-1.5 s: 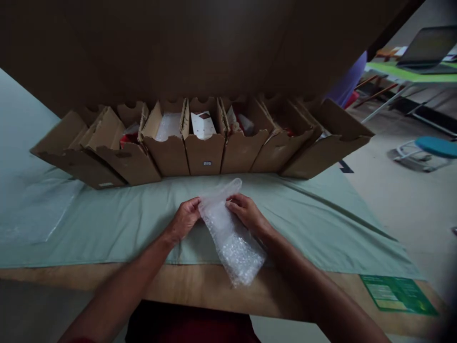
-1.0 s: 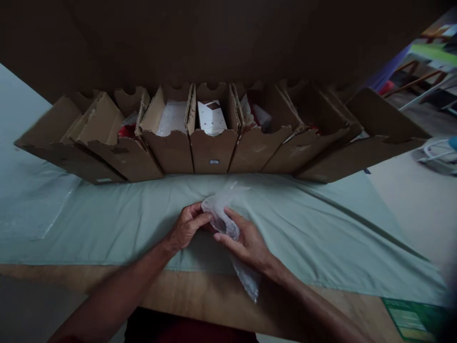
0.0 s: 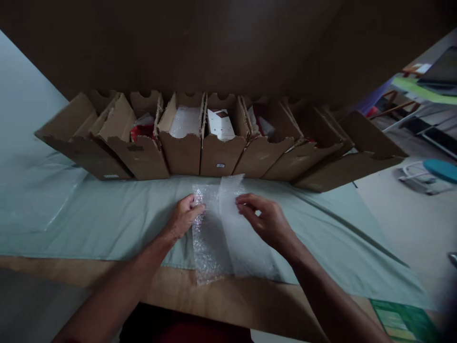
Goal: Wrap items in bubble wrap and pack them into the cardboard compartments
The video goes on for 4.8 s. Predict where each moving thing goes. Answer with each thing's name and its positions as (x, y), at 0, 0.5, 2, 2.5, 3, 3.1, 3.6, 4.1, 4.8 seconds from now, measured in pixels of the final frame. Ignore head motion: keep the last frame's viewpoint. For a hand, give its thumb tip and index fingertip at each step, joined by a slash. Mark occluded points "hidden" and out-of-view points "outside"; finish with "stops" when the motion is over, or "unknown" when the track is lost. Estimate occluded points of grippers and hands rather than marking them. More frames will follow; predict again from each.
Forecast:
square bubble wrap sheet: (228, 231) (223, 233) (181, 238) stops
narrow bubble wrap strip: (266, 126) (266, 126) (266, 126) (262, 127) (270, 147) (235, 198) (197, 239) (203, 244) (187, 231)
right hand: (236, 206)/(231, 207) (251, 219)/(252, 214) (314, 152)/(303, 150) (256, 127)/(262, 121) (297, 159)/(289, 154) (258, 214)/(251, 206) (224, 241)/(221, 232) (227, 254)/(234, 206) (246, 222)/(245, 228)

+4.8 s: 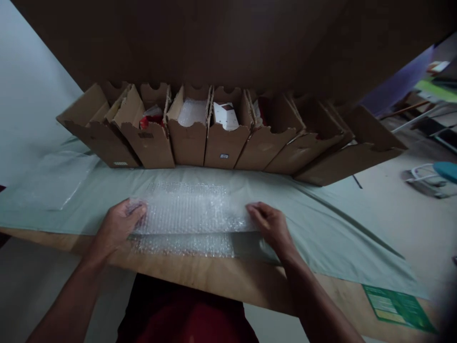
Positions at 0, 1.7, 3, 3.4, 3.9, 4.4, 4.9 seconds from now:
narrow bubble wrap strip: (193, 213) (240, 222) stops
long bubble wrap strip: hidden (274, 165) (213, 216) (243, 199) (191, 222) (192, 218) (178, 220)
left hand: (148, 207)/(146, 208) (156, 223)/(138, 206) (193, 225)/(193, 197) (181, 231)/(181, 232) (134, 211)/(131, 200) (214, 222)/(216, 222) (217, 219)/(220, 214)
right hand: (248, 207)/(247, 213) (310, 153)/(314, 147) (237, 182)/(248, 194) (316, 128)/(318, 148) (249, 173)/(261, 183) (236, 185)/(245, 193) (242, 205)/(243, 193)

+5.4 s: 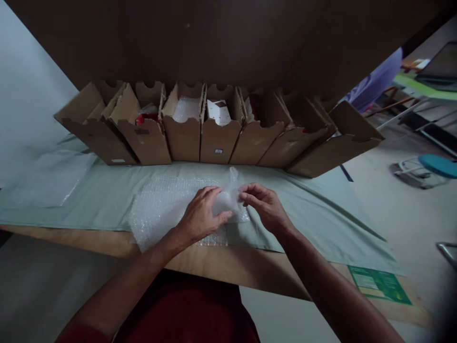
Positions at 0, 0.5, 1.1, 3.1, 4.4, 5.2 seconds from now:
long bubble wrap strip: (184, 208) (203, 202) (208, 197) (244, 218) stops
wide bubble wrap sheet: (186, 109) (186, 109) (186, 109) hidden (198, 215) (201, 212)
left hand: (227, 211)/(224, 190) (202, 176)/(203, 181) (199, 209)/(201, 204) (183, 221)/(187, 199) (165, 197)/(167, 191) (172, 197)/(169, 182)
right hand: (238, 194)/(239, 192) (259, 191)/(257, 189) (253, 162)/(252, 167) unknown

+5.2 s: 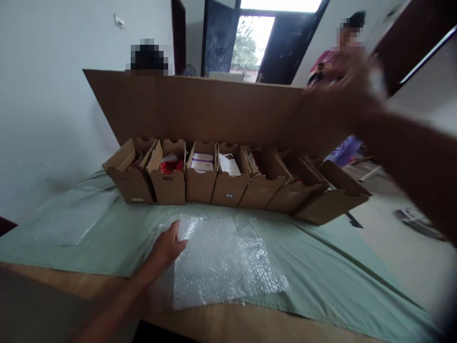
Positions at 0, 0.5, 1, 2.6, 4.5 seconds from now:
wide bubble wrap sheet: (211, 262) (201, 249) stops
bubble wrap strip: (171, 157) (171, 157) hidden (169, 151) (260, 272)
left hand: (183, 242)/(181, 225) (178, 245)/(183, 235) (177, 246)/(183, 237) (167, 234)/(173, 229) (192, 295)/(201, 266)

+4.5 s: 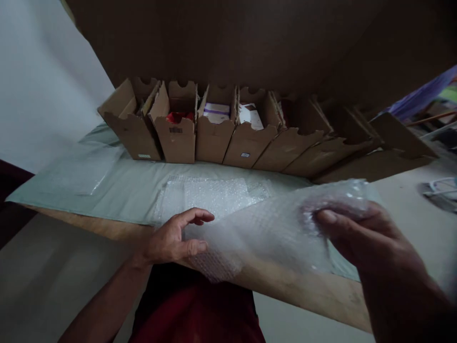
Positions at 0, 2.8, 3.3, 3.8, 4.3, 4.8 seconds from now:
bubble wrap strip: (275, 229) (220, 213) (220, 213) (220, 213) hidden hidden
bubble wrap sheet: hidden hidden hidden (134, 87) (227, 216) (222, 221)
right hand: (318, 209)/(306, 209) (282, 203)/(279, 199) (282, 203)/(278, 200) (283, 203)/(278, 201) (266, 220)/(266, 195) (250, 203)/(239, 216)

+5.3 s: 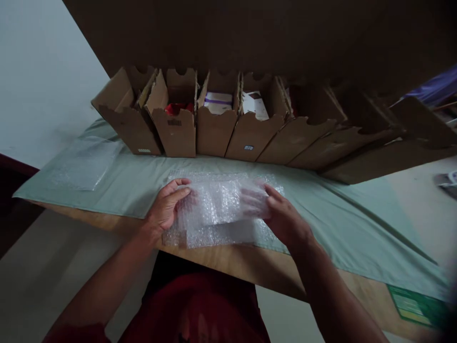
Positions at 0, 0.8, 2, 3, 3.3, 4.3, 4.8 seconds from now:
bubble wrap sheet: (221, 202) (233, 175) (214, 214) (210, 182) stops
left hand: (194, 191)/(187, 185) (222, 202)/(220, 206) (192, 238)/(198, 240) (189, 200)/(193, 193) (185, 196)/(187, 190) (186, 200)/(190, 190) (182, 197)/(186, 188)
right hand: (266, 194)/(250, 187) (287, 189)/(242, 175) (217, 174)/(212, 166) unknown

